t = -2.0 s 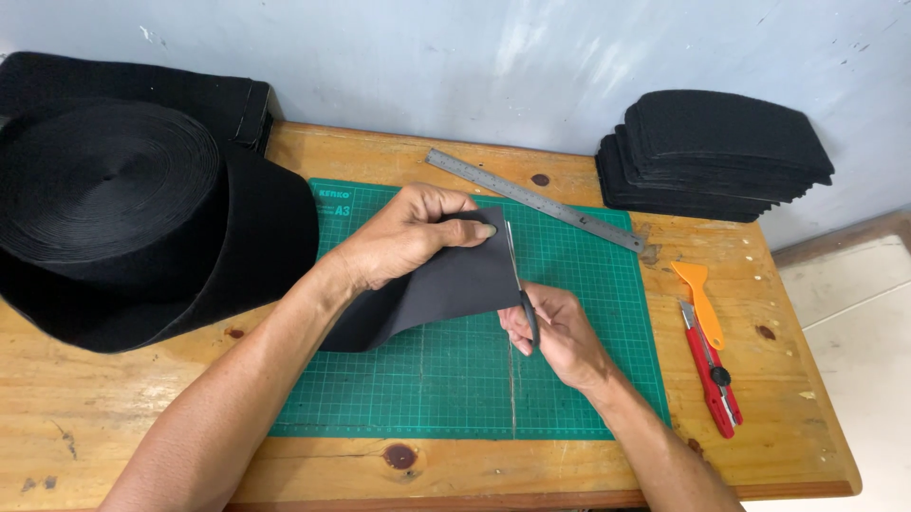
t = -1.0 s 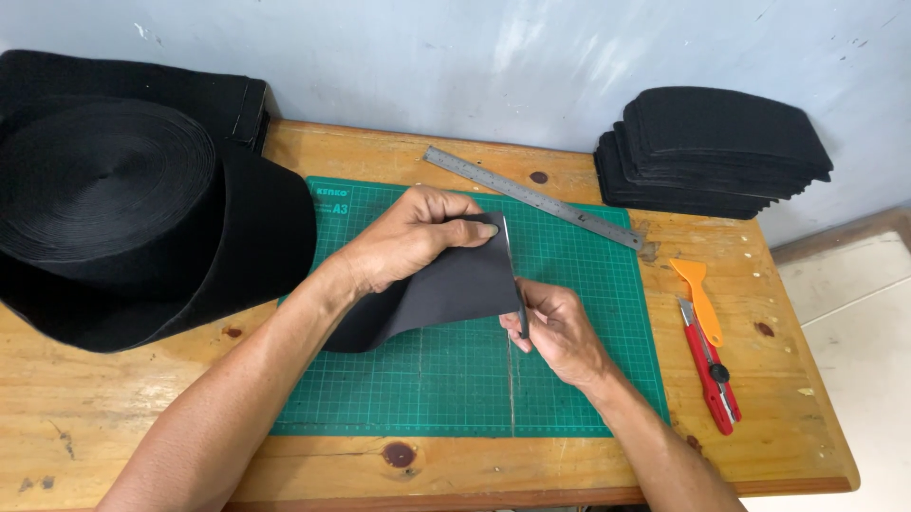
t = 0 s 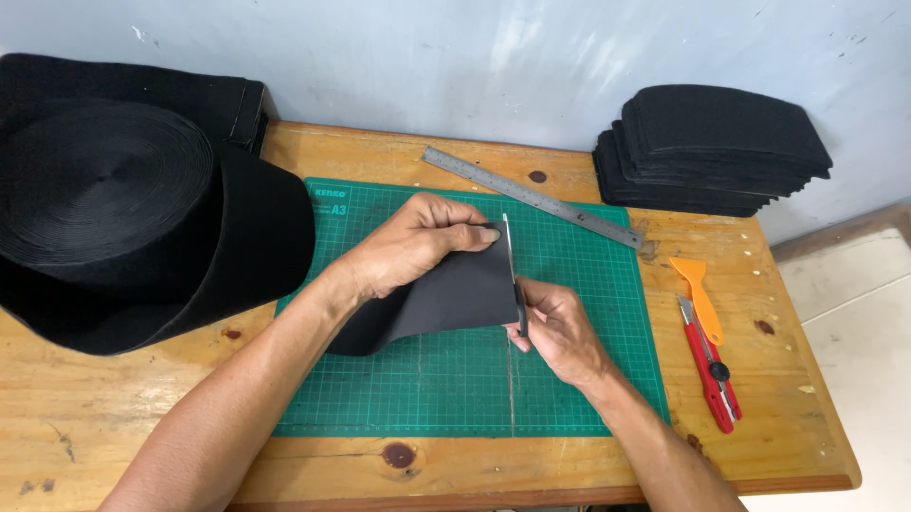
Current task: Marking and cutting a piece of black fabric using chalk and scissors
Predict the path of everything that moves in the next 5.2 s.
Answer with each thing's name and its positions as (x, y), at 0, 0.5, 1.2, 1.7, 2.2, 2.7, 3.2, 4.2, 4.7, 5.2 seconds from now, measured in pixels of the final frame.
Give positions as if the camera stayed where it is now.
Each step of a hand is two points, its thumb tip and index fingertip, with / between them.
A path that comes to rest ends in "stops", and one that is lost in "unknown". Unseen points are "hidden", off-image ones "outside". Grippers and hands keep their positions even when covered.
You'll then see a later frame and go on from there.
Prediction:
black fabric strip: (424, 302) (424, 302) (422, 301) (406, 280) (394, 270) (424, 328) (429, 299) (425, 295) (423, 335) (498, 207)
black-handled scissors: (517, 283) (518, 282) (516, 283) (547, 261) (576, 244) (534, 252) (575, 244) (525, 282) (534, 258) (586, 242)
left hand: (487, 237)/(488, 254) (486, 237)/(487, 252) (484, 232)/(490, 250) (457, 205)/(457, 227) (433, 203)/(430, 227) (501, 274)/(498, 298) (484, 231)/(478, 252) (485, 229)/(478, 250) (502, 281)/(501, 304) (495, 216)/(452, 258)
right hand: (502, 310)/(509, 328) (505, 307)/(513, 327) (502, 307)/(515, 326) (542, 283)/(520, 308) (588, 270)/(533, 291) (516, 284)/(544, 256) (562, 265)/(550, 280) (509, 306)/(520, 326) (524, 295)/(540, 266) (558, 261)/(580, 253)

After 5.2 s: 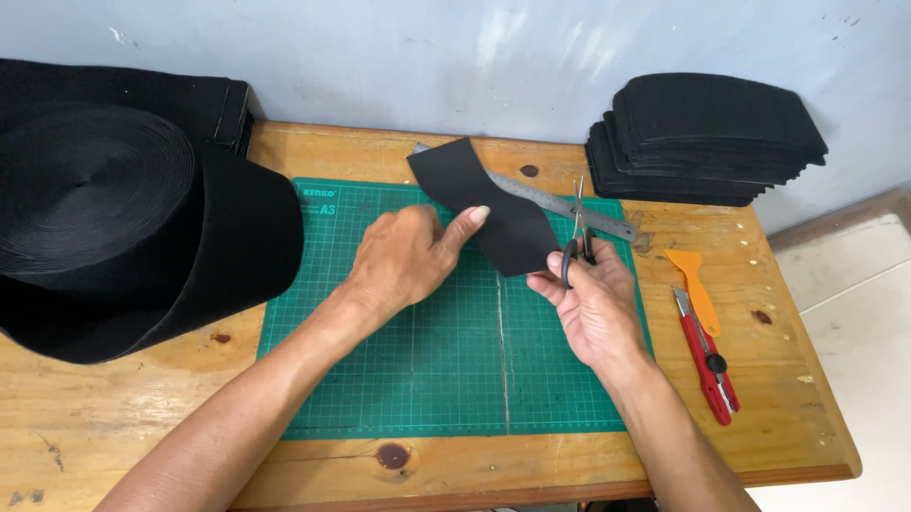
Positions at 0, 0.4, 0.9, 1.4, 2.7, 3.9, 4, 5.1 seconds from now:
black fabric strip: (487, 202) (467, 213) (436, 150) (444, 158) (462, 174) (460, 186) stops
black-handled scissors: (576, 235) (548, 241) (525, 268) (521, 270) (526, 270) (552, 251) (545, 258) (526, 271)
left hand: (482, 211)/(441, 255) (505, 255)/(494, 227) (469, 204)/(444, 166) (474, 207)/(451, 173) (488, 225)/(467, 189) (481, 211)/(451, 165) (474, 203)/(443, 158) (475, 204)/(447, 159)
right hand: (549, 255)/(572, 246) (528, 263)/(547, 253) (519, 290)/(513, 311) (511, 295)/(512, 314) (512, 290)/(513, 312) (541, 272)/(531, 283) (537, 275)/(527, 292) (512, 296)/(519, 317)

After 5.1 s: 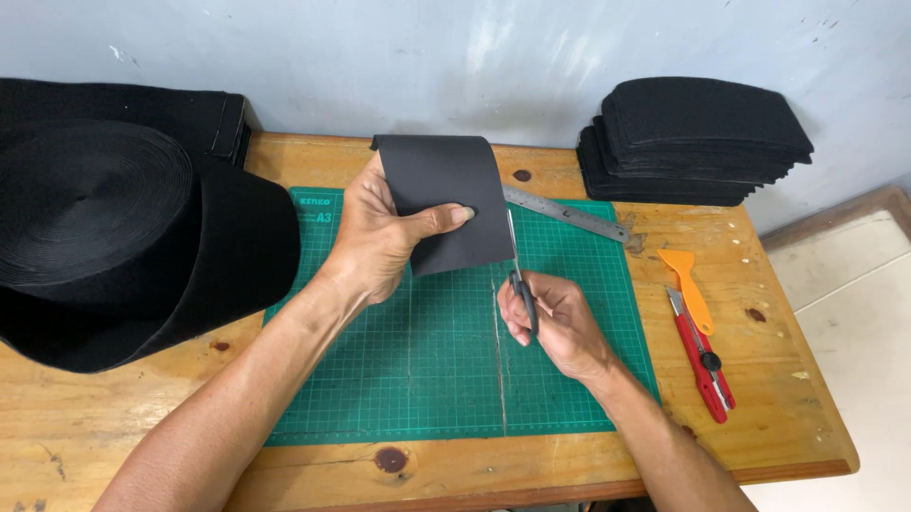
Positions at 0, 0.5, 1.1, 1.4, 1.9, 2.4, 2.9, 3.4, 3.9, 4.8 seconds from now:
black fabric strip: (447, 188) (455, 194) (459, 199) (472, 219) (444, 195) (453, 205) (461, 208) (462, 211) (468, 222) (449, 206)
black-handled scissors: (518, 274) (523, 272) (534, 264) (544, 264) (520, 271) (519, 277) (525, 277) (525, 278) (542, 260) (519, 278)
left hand: (466, 210)/(438, 167) (479, 217)/(450, 168) (483, 225)/(454, 175) (490, 235)/(463, 188) (461, 198)/(429, 160) (472, 210)/(447, 171) (480, 221)/(456, 175) (482, 223)/(457, 179) (493, 237)/(467, 192) (471, 208)/(443, 176)
right hand: (505, 299)/(513, 319) (509, 296)/(514, 317) (525, 285)/(509, 300) (516, 290)/(531, 275) (513, 296)/(507, 305) (503, 296)/(508, 312) (507, 298)/(516, 313) (507, 298)/(517, 313) (516, 289)/(525, 281) (509, 297)/(518, 316)

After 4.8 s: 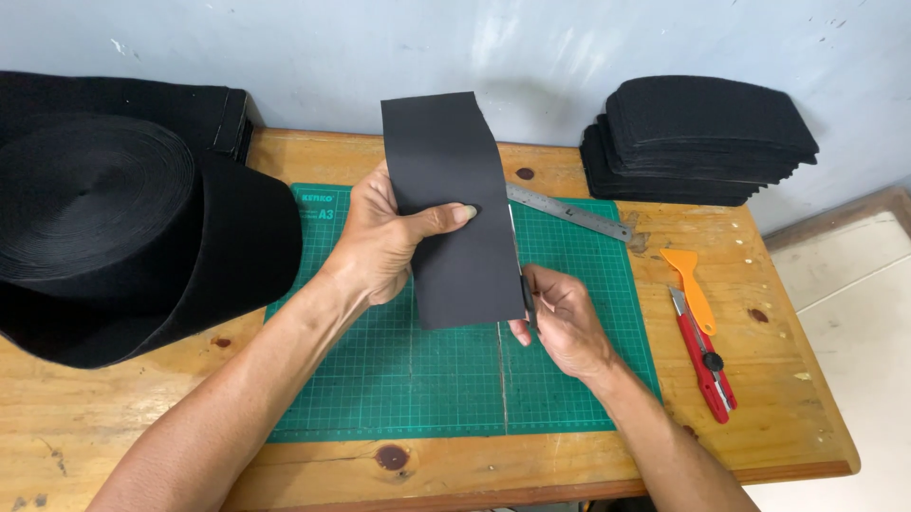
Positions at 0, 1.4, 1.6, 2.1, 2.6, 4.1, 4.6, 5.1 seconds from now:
black fabric strip: (453, 203) (466, 219) (469, 222) (472, 239) (452, 211) (465, 228) (453, 248) (450, 249)
black-handled scissors: (522, 276) (528, 275) (528, 274) (530, 273) (523, 273) (539, 260) (531, 264) (513, 280)
left hand: (475, 205)/(447, 173) (487, 224)/(464, 187) (488, 229)/(465, 191) (479, 210)/(456, 179) (467, 198)/(442, 167) (477, 212)/(452, 185) (477, 211)/(451, 186) (477, 207)/(446, 177)
right hand: (512, 295)/(521, 314) (511, 301)/(517, 313) (515, 288)/(520, 314) (505, 304)/(522, 292) (514, 291)/(511, 301) (527, 279)/(524, 297) (517, 292)/(514, 298) (501, 289)/(503, 307)

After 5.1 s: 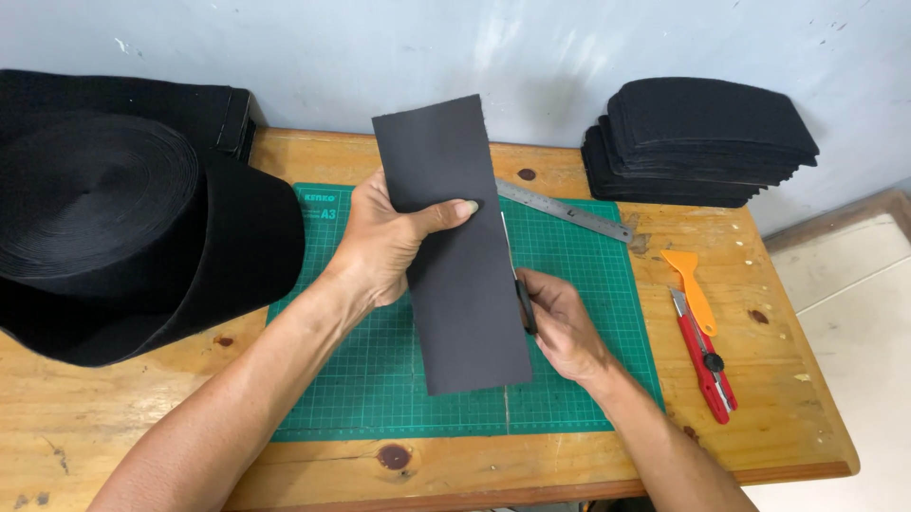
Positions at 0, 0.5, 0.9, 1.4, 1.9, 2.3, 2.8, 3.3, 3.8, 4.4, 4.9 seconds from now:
black fabric strip: (454, 249) (461, 259) (464, 261) (468, 264) (460, 273) (461, 280) (462, 285) (465, 293) (467, 299) (473, 299) (468, 309)
black-handled scissors: (517, 280) (519, 279) (520, 277) (531, 270) (533, 260) (515, 281) (516, 278) (517, 278) (519, 276) stops
left hand: (481, 207)/(450, 177) (495, 218)/(464, 187) (498, 221)/(469, 191) (496, 222)/(467, 196) (484, 206)/(455, 188) (488, 210)/(458, 190) (491, 212)/(464, 194) (499, 221)/(471, 203) (499, 231)/(474, 210) (488, 213)/(461, 199) (482, 215)/(455, 195)
right hand: (504, 289)/(506, 308) (508, 298)/(510, 312) (510, 295)/(507, 309) (521, 286)/(529, 307) (516, 282)/(517, 298) (499, 295)/(505, 310) (504, 296)/(506, 314) (504, 296)/(506, 311) (499, 293)/(509, 316) (504, 307)/(513, 304) (516, 285)/(510, 297)

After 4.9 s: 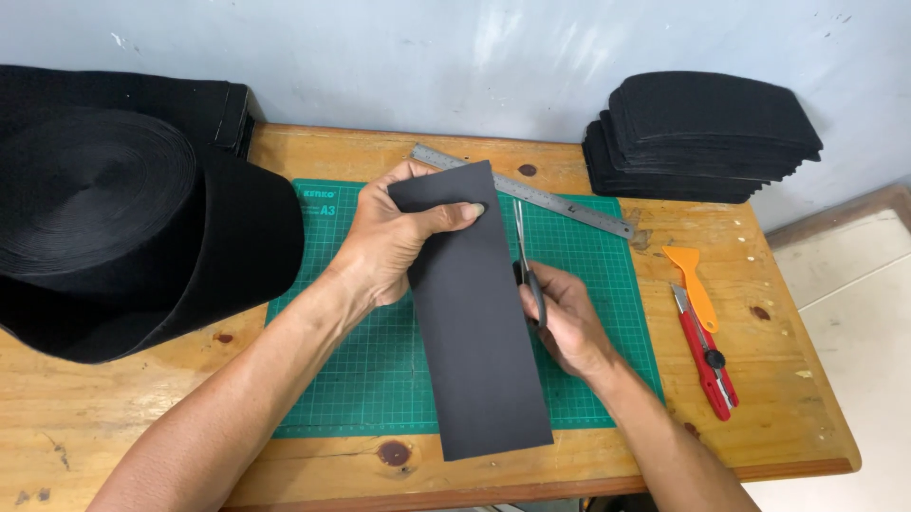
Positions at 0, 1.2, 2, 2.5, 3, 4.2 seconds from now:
black fabric strip: (468, 306) (471, 322) (471, 314) (480, 316) (475, 317) (476, 323)
left hand: (483, 211)/(455, 191) (494, 227)/(470, 208) (490, 217)/(468, 200) (484, 209)/(462, 195) (490, 220)/(469, 204) (493, 225)/(475, 207)
right hand: (517, 282)/(511, 294) (503, 292)/(503, 309) (521, 286)/(517, 308) (514, 291)/(519, 312) (498, 286)/(499, 309) (501, 294)/(505, 318)

